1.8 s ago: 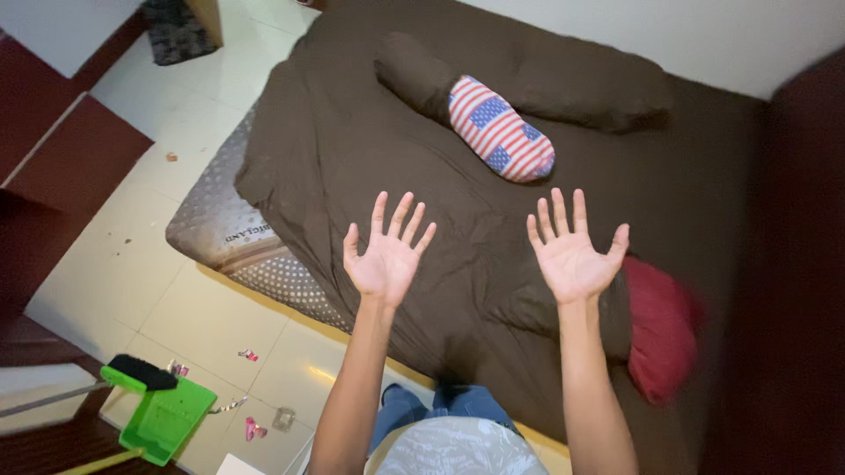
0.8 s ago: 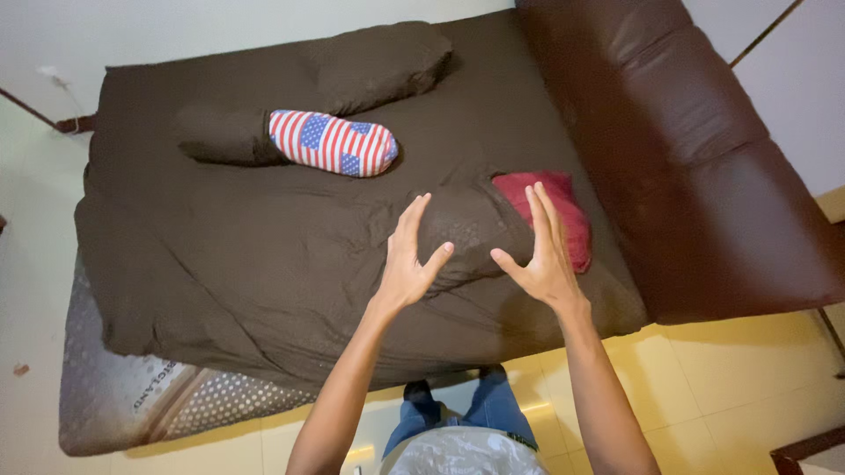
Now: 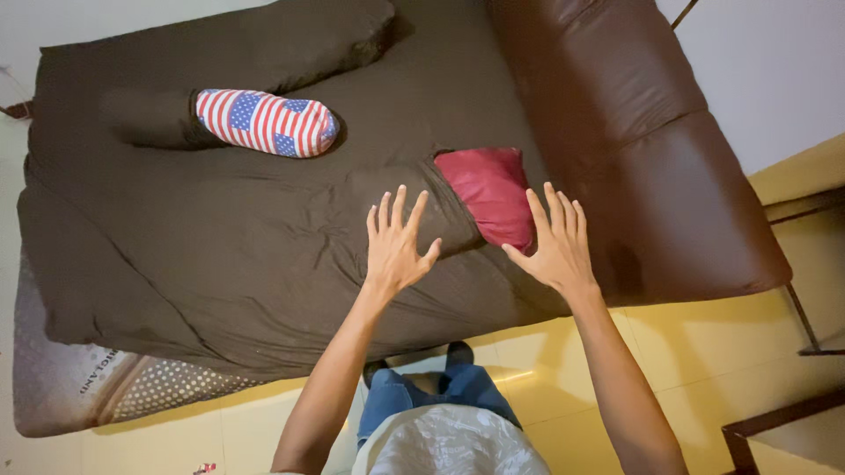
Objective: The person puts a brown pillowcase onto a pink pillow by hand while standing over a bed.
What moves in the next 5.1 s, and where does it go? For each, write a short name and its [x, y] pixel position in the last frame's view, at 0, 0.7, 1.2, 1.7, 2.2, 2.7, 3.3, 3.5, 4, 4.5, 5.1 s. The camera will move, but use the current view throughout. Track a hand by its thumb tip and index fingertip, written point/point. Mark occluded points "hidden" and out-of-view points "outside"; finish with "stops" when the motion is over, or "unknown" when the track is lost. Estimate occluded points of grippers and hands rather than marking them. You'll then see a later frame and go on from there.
pink pillow: [488, 193] [488, 193] [488, 193] [488, 193] [488, 193] [485, 186] [486, 185] [485, 184] [465, 203] [459, 217] [452, 224]
brown pillowcase: [407, 211] [407, 211] [407, 211] [407, 211] [407, 211] [388, 220] [396, 221] [393, 219] [386, 208] [396, 205] [385, 214]
left hand: [436, 243]/[422, 192] [449, 204]/[433, 158] [459, 193]/[441, 152] [475, 201]/[454, 172] [475, 225]/[456, 210] [466, 233]/[453, 219] [462, 230]/[460, 225] [456, 226]/[454, 224] [433, 216]/[427, 222] [419, 200]/[410, 201] [417, 194]/[407, 194]
right hand: [506, 248]/[533, 189] [502, 205]/[525, 149] [503, 189]/[522, 136] [517, 181]/[520, 143] [510, 203]/[498, 180] [515, 196]/[500, 188] [515, 192]/[507, 189] [510, 187]/[502, 184] [470, 185]/[465, 179] [443, 189]/[441, 183] [430, 191]/[432, 187]

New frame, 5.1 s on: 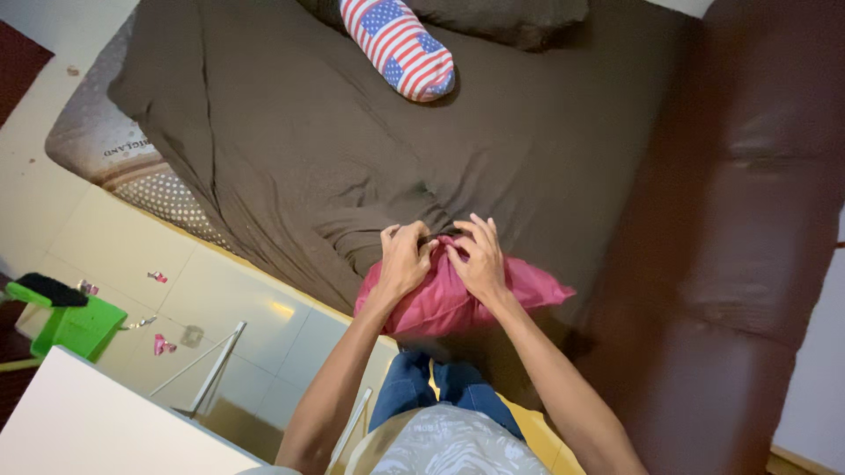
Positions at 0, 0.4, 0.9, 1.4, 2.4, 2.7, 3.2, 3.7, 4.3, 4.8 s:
pink pillow: [446, 296] [453, 297] [452, 305] [432, 295] [433, 312] [436, 296] [448, 305] [448, 309] [456, 299] [445, 291]
brown pillowcase: [403, 222] [407, 221] [409, 204] [415, 192] [395, 203] [402, 195] [428, 187] [426, 200] [440, 205] [424, 201]
left hand: [436, 241]/[426, 236] [427, 224]/[418, 221] [403, 236]/[404, 225] [389, 239]/[384, 237] [422, 244]/[407, 225] [398, 240]/[393, 230] [417, 218]/[419, 204] [410, 235]/[410, 219] [393, 230]/[391, 222] [401, 216]/[394, 200]
right hand: [452, 247]/[456, 243] [438, 240]/[445, 214] [448, 219]/[442, 212] [472, 210]/[469, 203] [435, 219]/[436, 219] [453, 209]/[456, 206] [459, 217]/[466, 217] [459, 220]/[462, 215] [502, 204]/[506, 201] [478, 209]/[483, 208]

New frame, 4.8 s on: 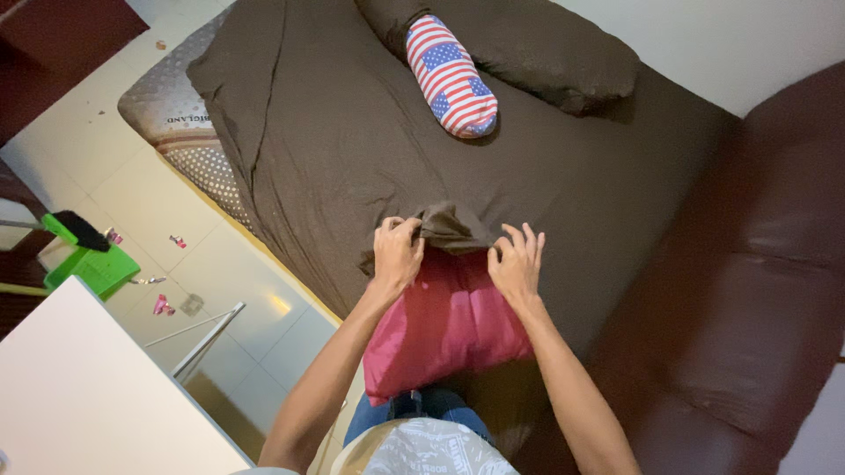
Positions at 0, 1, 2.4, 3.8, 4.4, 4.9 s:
pink pillow: [446, 317] [408, 275] [401, 266] [347, 236] [335, 244] [344, 242]
brown pillowcase: [449, 227] [386, 189] [333, 215] [273, 240] [260, 265] [266, 258]
left hand: [421, 238]/[419, 221] [376, 185]/[372, 190] [331, 233]/[331, 225] [283, 286]/[275, 262] [283, 321]/[254, 288] [261, 289]/[255, 277]
right hand: [493, 252]/[498, 252] [422, 273]/[441, 245] [439, 311]/[440, 314] [306, 263]/[286, 233] [286, 269]/[277, 257] [288, 277]/[283, 256]

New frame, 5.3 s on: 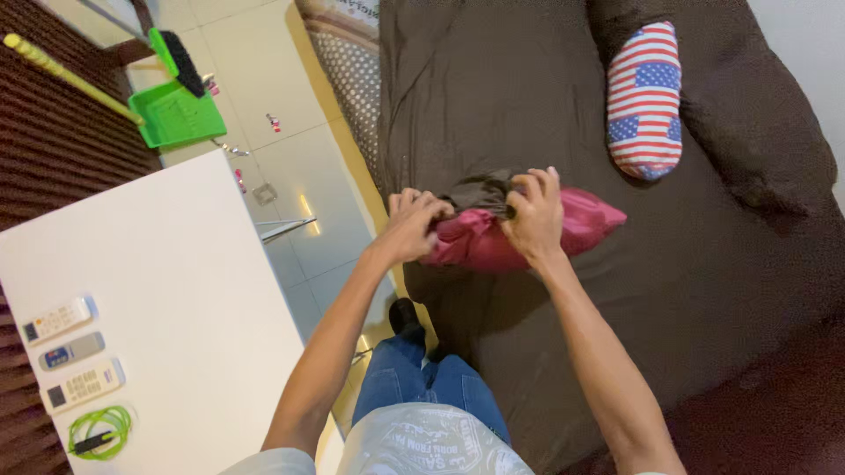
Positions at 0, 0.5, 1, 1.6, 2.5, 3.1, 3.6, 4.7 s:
pink pillow: [502, 235] [554, 254] [614, 282] [539, 309] [530, 256] [557, 265] [534, 249] [519, 231]
brown pillowcase: [475, 194] [547, 191] [564, 204] [536, 220] [533, 192] [507, 187] [494, 188] [475, 177]
left hand: [432, 236]/[447, 214] [494, 237]/[513, 196] [527, 222]/[527, 210] [523, 254]/[523, 227] [498, 208]/[510, 181] [522, 244]/[533, 219] [499, 230]/[499, 217] [478, 235]/[488, 220]
right hand: [505, 214]/[511, 203] [576, 231]/[585, 224] [592, 235]/[599, 228] [575, 230]/[575, 220] [535, 265]/[565, 236] [535, 248]/[547, 229] [551, 269]/[557, 242] [532, 247]/[540, 202]

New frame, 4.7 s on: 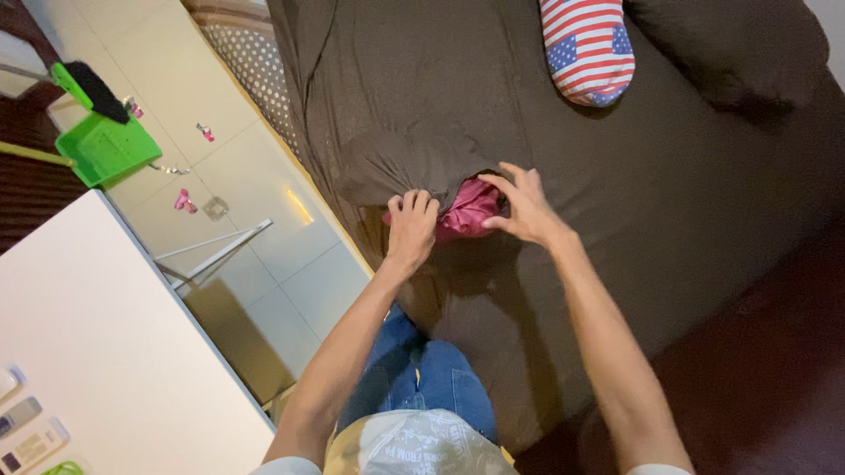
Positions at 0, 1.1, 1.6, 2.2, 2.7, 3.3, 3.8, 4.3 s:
pink pillow: [467, 211] [453, 221] [453, 218] [462, 220] [463, 227] [471, 227] [473, 234] [476, 234]
brown pillowcase: [412, 165] [423, 173] [423, 166] [438, 173] [450, 179] [450, 171] [458, 182] [463, 182]
left hand: [428, 223]/[434, 206] [422, 217]/[429, 202] [434, 199]/[436, 192] [439, 208]/[442, 191] [428, 200]/[437, 196] [454, 200]/[462, 191] [463, 200]/[471, 197] [456, 209]/[466, 189]
right hand: [483, 226]/[482, 177] [496, 200]/[492, 200] [469, 230]/[484, 205] [509, 205]/[514, 204] [487, 235]/[508, 209] [511, 221]/[512, 214] [501, 231]/[512, 215] [516, 223]/[518, 221]

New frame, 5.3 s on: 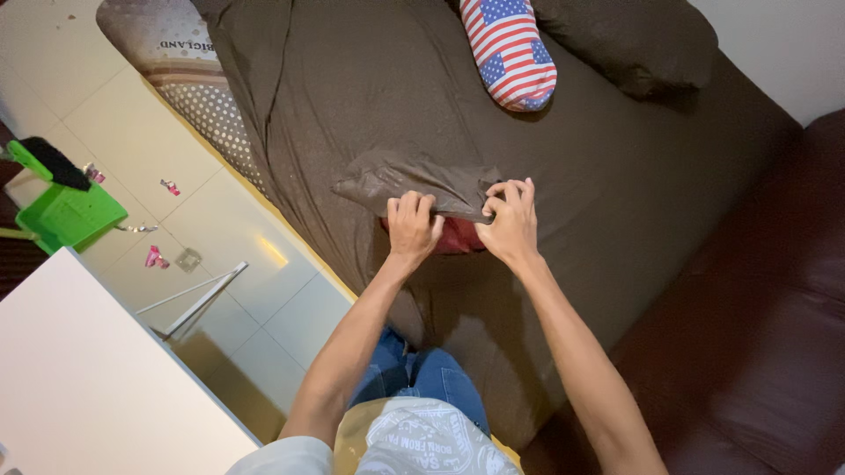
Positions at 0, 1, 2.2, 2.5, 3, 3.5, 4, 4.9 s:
pink pillow: [454, 236] [448, 237] [445, 255] [455, 239] [440, 238] [426, 239] [430, 241] [410, 232]
brown pillowcase: [425, 185] [417, 190] [430, 207] [428, 206] [412, 202] [404, 199] [402, 199] [390, 192]
left hand: [439, 213]/[432, 199] [430, 248]/[420, 232] [430, 244]/[437, 201] [415, 231]/[421, 214] [404, 225]/[413, 198] [384, 215]/[403, 200] [392, 230]/[398, 201] [424, 213]/[428, 201]
right hand: [483, 217]/[490, 219] [472, 233]/[485, 208] [477, 249]/[481, 238] [477, 247]/[507, 229] [477, 228]/[483, 222] [477, 217]/[457, 198] [481, 222]/[476, 215] [458, 226]/[466, 214]

